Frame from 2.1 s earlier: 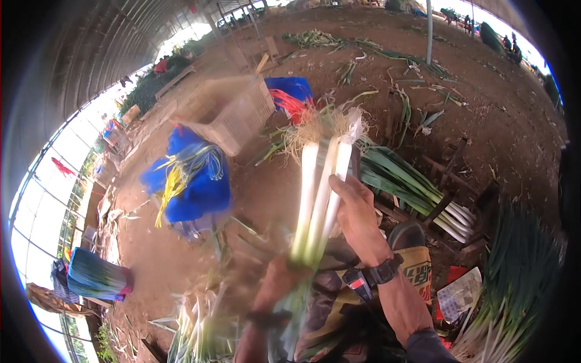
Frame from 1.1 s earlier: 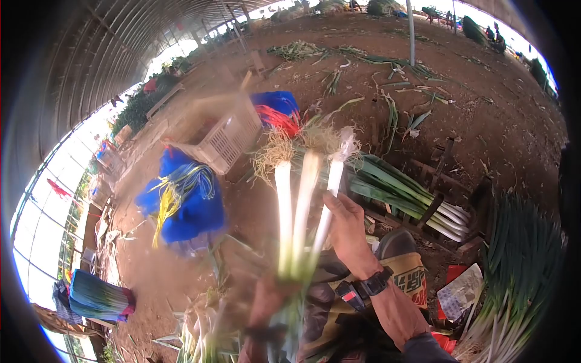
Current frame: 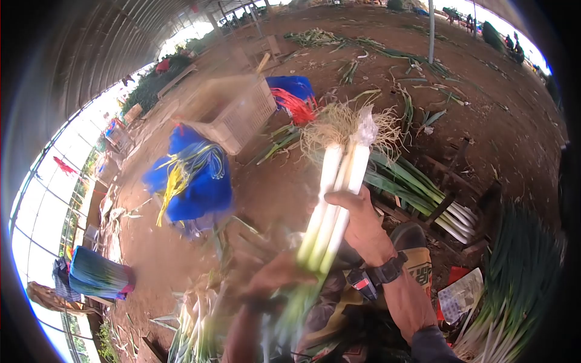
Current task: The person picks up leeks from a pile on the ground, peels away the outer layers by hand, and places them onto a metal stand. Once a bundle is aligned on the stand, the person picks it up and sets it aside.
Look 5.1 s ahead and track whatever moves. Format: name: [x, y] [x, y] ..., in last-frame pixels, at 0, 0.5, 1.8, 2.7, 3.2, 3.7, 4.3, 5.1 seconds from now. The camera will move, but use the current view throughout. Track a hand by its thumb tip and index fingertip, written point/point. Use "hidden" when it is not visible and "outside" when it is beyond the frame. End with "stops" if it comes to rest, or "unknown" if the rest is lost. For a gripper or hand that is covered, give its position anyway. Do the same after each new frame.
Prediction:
bunch of three leeks: [313, 259] [295, 244] [268, 89] [442, 155] [442, 170] [441, 160] [443, 161] [439, 176]
left hand: [305, 283]/[315, 260] [305, 258]/[285, 241] [289, 92]/[275, 72] [441, 154]/[448, 150] [443, 172]/[449, 169] [440, 156]/[445, 153] [440, 159]/[447, 155] [441, 180]/[451, 173]
right hand: [330, 198]/[321, 191] [282, 202]/[295, 169] [481, 212]/[480, 204] [453, 229]/[454, 225] [464, 201]/[469, 193] [467, 182]/[471, 186] [477, 183]/[483, 187] [479, 205]/[479, 206]

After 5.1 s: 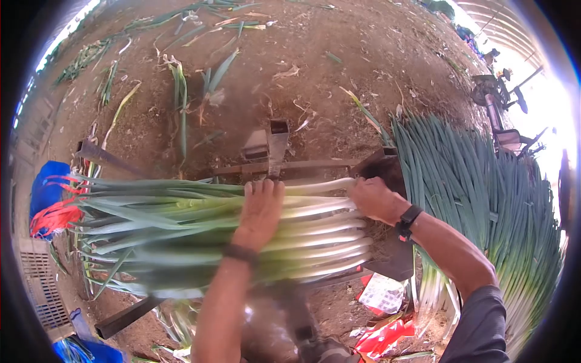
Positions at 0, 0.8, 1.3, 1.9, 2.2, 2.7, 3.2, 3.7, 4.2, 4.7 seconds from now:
bunch of three leeks: [259, 200] [243, 202] [237, 203] [232, 212] [233, 211] [233, 207] [229, 213] hidden hidden hidden
left hand: [267, 205]/[278, 181] [253, 223]/[254, 205] [255, 220]/[253, 195] [257, 223]/[238, 198] [256, 223]/[239, 195] [254, 217]/[241, 191] [247, 223]/[237, 191] unknown
right hand: [360, 199]/[361, 198] [358, 203]/[359, 201] [335, 206]/[336, 192] [338, 213]/[338, 199] [335, 213]/[337, 199] [335, 211]/[339, 195] [335, 210]/[336, 202] outside outside outside

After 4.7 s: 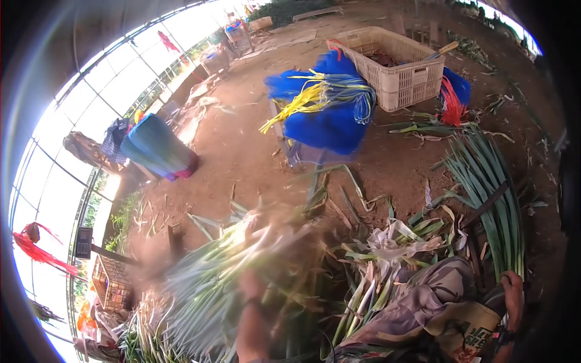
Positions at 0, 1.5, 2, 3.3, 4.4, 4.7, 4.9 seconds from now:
pair of leeks: hidden [243, 259] [250, 271] [398, 281] [435, 210] [442, 178] [461, 191]
strip of outer leek skin: hidden hidden hidden [487, 220] [414, 250] [445, 247] [468, 234]
left hand: [257, 277]/[254, 270] [253, 262]/[250, 258] [269, 280]/[262, 275] [381, 292]/[377, 280] [469, 222]/[458, 214] [453, 184]/[448, 181] [472, 206]/[463, 204]
right hand: [506, 280]/[505, 279] [510, 283]/[509, 286] [507, 286]/[507, 283] [504, 205]/[505, 199] [412, 274]/[410, 256] [464, 255]/[465, 249] [481, 241]/[483, 220]

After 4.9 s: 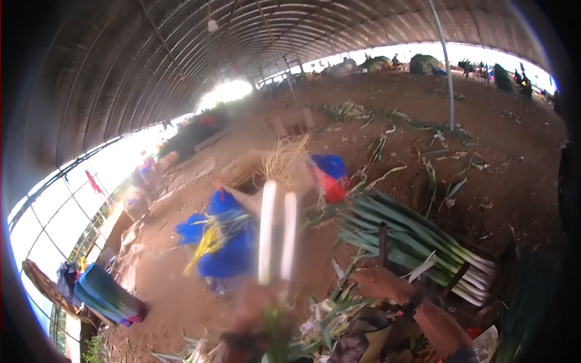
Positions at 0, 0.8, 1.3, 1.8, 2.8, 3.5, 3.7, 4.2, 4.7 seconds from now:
pair of leeks: [272, 283] [342, 301] [347, 306] [334, 312] [346, 314] [372, 310] [374, 316] [351, 320] [355, 321]
left hand: [285, 288]/[284, 288] [332, 321]/[340, 308] [351, 316]/[348, 308] [314, 323]/[309, 314] [335, 329]/[347, 321] [349, 328]/[357, 319] [356, 331]/[364, 319] [339, 331]/[345, 312] [351, 336]/[352, 307]
right hand: [356, 289]/[351, 275] [367, 233]/[356, 226] [367, 237]/[354, 234] [376, 228]/[365, 229] [383, 223]/[372, 222] [432, 267]/[425, 252] [446, 271]/[449, 267] [449, 285]/[449, 280] [449, 286]/[449, 284]

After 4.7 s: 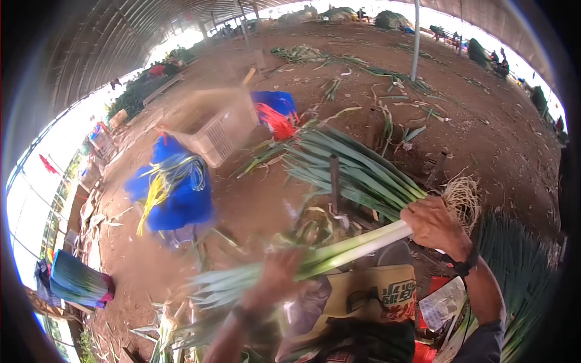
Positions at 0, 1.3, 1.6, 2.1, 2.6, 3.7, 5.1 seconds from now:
pair of leeks: [309, 263] [351, 187] [399, 130] [416, 160] [413, 173] stops
left hand: [308, 281]/[304, 247] [324, 186]/[337, 174] [374, 126]/[390, 122] [404, 160]/[411, 160] [404, 175]/[410, 172] [410, 178]/[414, 176] [420, 181]/[415, 178]
right hand: [414, 225]/[414, 222] [452, 213]/[457, 203] [465, 181]/[468, 176] [461, 200]/[463, 198] [456, 208]/[454, 208] [452, 207]/[453, 206] [437, 196]/[442, 201]

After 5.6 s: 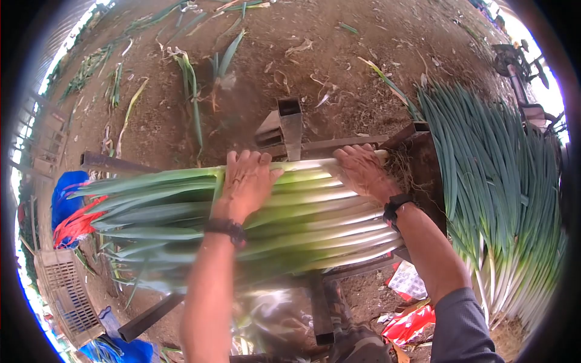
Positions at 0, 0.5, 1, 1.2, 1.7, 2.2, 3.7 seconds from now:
pair of leeks: [254, 174] [260, 173] [217, 174] [217, 174] [217, 174] [217, 174] hidden
left hand: [279, 171]/[265, 163] [275, 173]/[270, 157] [163, 198]/[176, 168] [141, 196]/[148, 171] [141, 204]/[140, 189] [120, 210]/[116, 186] [211, 345]/[209, 340]
right hand: [328, 168]/[341, 164] [322, 168]/[342, 167] [323, 166]/[341, 166] [322, 166]/[340, 166] [325, 165]/[340, 164] [323, 165]/[340, 165] [335, 179]/[336, 161]

